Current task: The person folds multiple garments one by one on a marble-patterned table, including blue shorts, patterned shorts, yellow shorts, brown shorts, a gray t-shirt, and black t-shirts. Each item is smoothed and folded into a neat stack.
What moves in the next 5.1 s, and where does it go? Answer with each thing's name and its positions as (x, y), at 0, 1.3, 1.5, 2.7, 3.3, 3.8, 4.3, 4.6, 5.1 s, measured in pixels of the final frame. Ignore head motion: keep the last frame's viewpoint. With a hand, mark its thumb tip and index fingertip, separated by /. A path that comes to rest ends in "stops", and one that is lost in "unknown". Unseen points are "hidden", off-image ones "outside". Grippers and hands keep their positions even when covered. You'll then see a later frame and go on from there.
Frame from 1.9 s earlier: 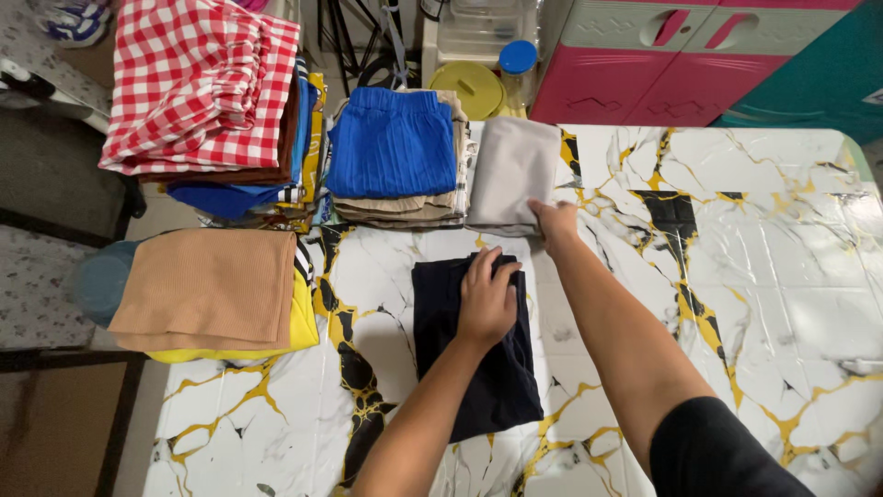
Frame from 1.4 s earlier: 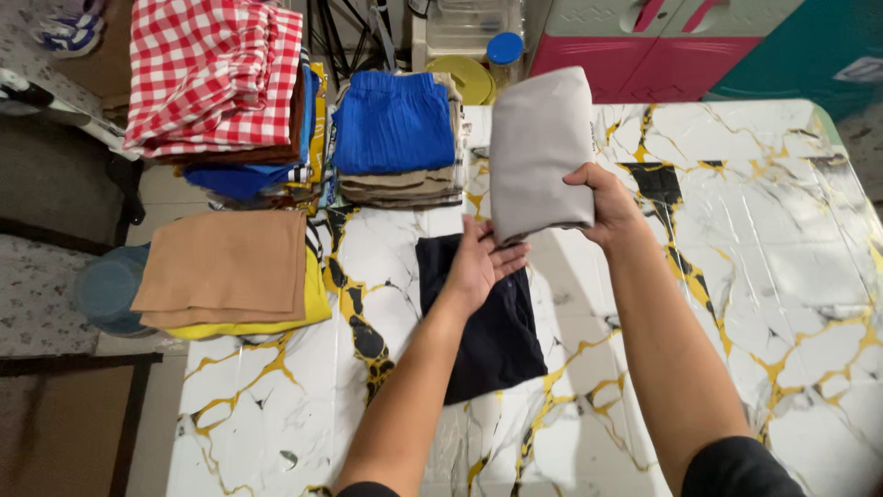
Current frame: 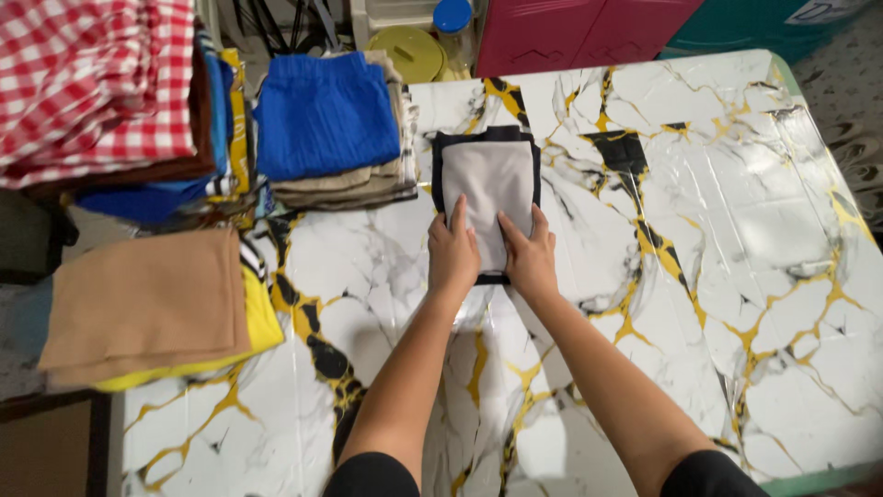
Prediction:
folded light gray garment: (487, 193) (498, 98) stops
folded dark navy garment: (487, 200) (498, 161) stops
black Los Angeles 23 t-shirt: hidden outside outside outside outside (629, 489) outside outside (645, 460)
left hand: (471, 232)/(460, 196) (612, 443)/(632, 415) outside outside outside outside outside outside outside
right hand: (510, 246)/(500, 217) (618, 439)/(652, 401) outside outside outside outside outside outside outside

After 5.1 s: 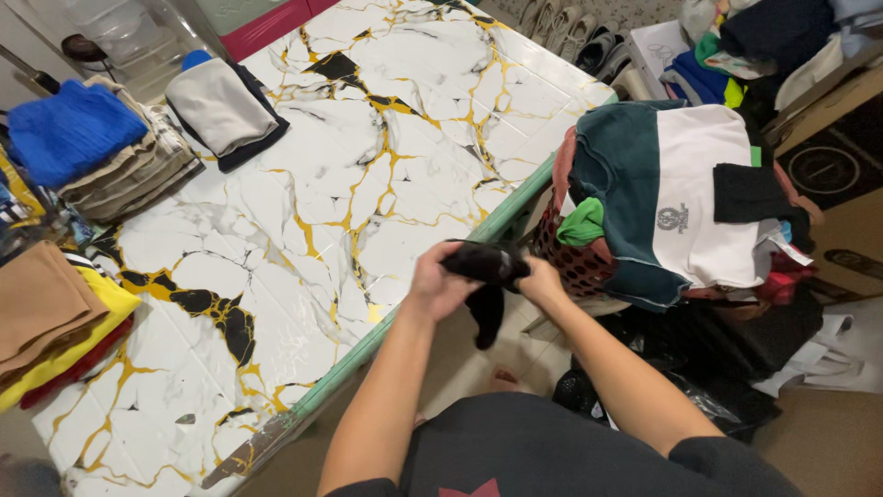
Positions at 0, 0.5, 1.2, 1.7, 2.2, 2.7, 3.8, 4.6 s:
black Los Angeles 23 t-shirt: (484, 276) (489, 272) (480, 296) (502, 313) (441, 331) (400, 333) (420, 359) (413, 355)
left hand: (461, 247)/(489, 250) (470, 274)/(487, 279) (438, 310)/(432, 305) (482, 282)/(483, 304) (392, 319)/(440, 312) (379, 415)/(362, 380) (315, 354)/(308, 347) (389, 370)/(407, 335)
right hand: (516, 277)/(515, 265) (516, 228)/(492, 236) (543, 273)/(542, 269) (523, 267)/(506, 250) (435, 353)/(418, 339) (443, 351)/(429, 329) (478, 307)/(475, 292) (459, 380)/(451, 373)

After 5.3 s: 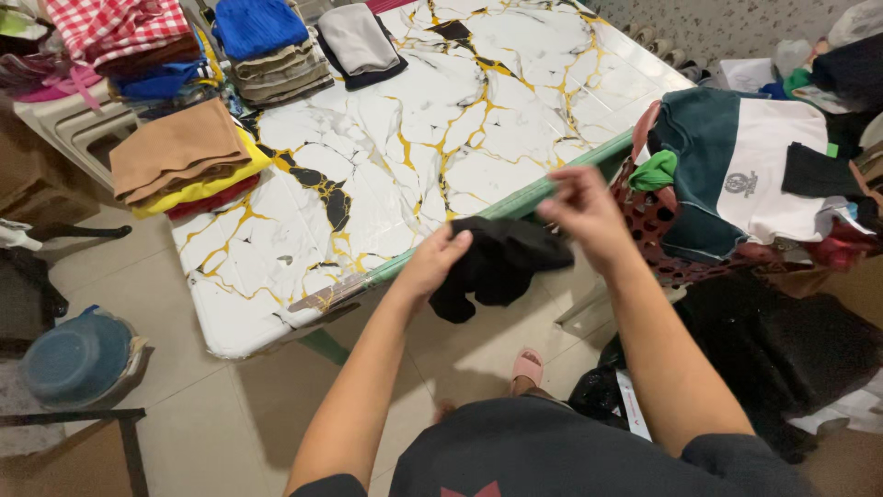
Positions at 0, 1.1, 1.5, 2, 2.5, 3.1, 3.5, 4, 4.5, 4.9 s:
black Los Angeles 23 t-shirt: (497, 260) (520, 220) (480, 298) (498, 217) (483, 245) (467, 259) (469, 277) (479, 298) (460, 299) (487, 276)
left hand: (468, 236)/(477, 232) (439, 217)/(424, 200) (396, 254)/(397, 240) (389, 181)/(383, 181) (405, 171)/(395, 160) (400, 231)/(389, 227) (396, 264)/(392, 264) (466, 253)/(457, 251) (465, 258)/(464, 249) (432, 272)/(424, 255)
right hand: (544, 208)/(556, 180) (610, 180)/(610, 169) (569, 238)/(562, 229) (611, 170)/(608, 159) (612, 147)/(612, 150) (538, 232)/(554, 241) (551, 229)/(548, 226) (482, 253)/(490, 255) (472, 265)/(473, 228) (483, 224)/(482, 214)

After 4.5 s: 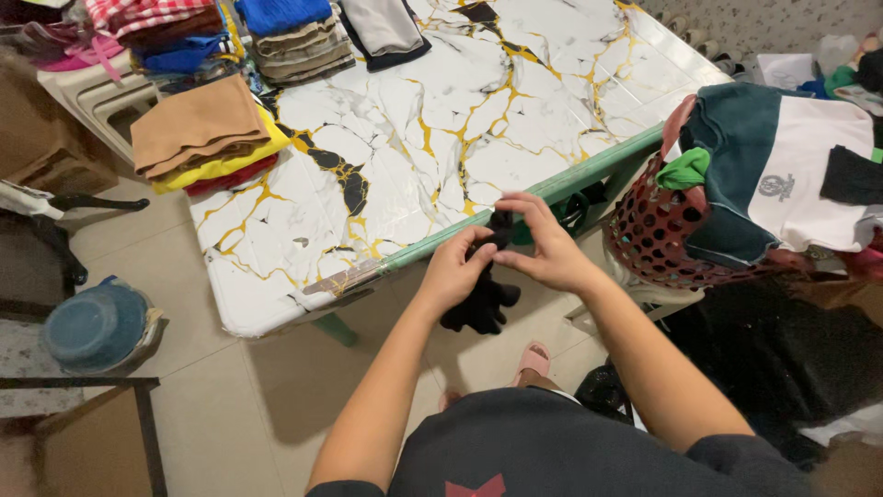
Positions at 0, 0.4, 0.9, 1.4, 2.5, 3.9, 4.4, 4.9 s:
black Los Angeles 23 t-shirt: (486, 287) (516, 266) (536, 264) (524, 264) (529, 240) (540, 216) (478, 166) (438, 39)
left hand: (493, 246)/(492, 237) (460, 258)/(453, 240) (504, 252)/(491, 229) (492, 270)/(480, 257) (432, 231)/(473, 248) (460, 231)/(455, 208) (432, 126)/(437, 134) (400, 48)/(396, 43)
right hand: (501, 253)/(505, 216) (515, 213)/(515, 202) (522, 221)/(520, 207) (550, 211)/(550, 200) (608, 167)/(593, 178) (619, 161)/(624, 173) (515, 71)/(484, 83) (481, 19)/(479, 33)

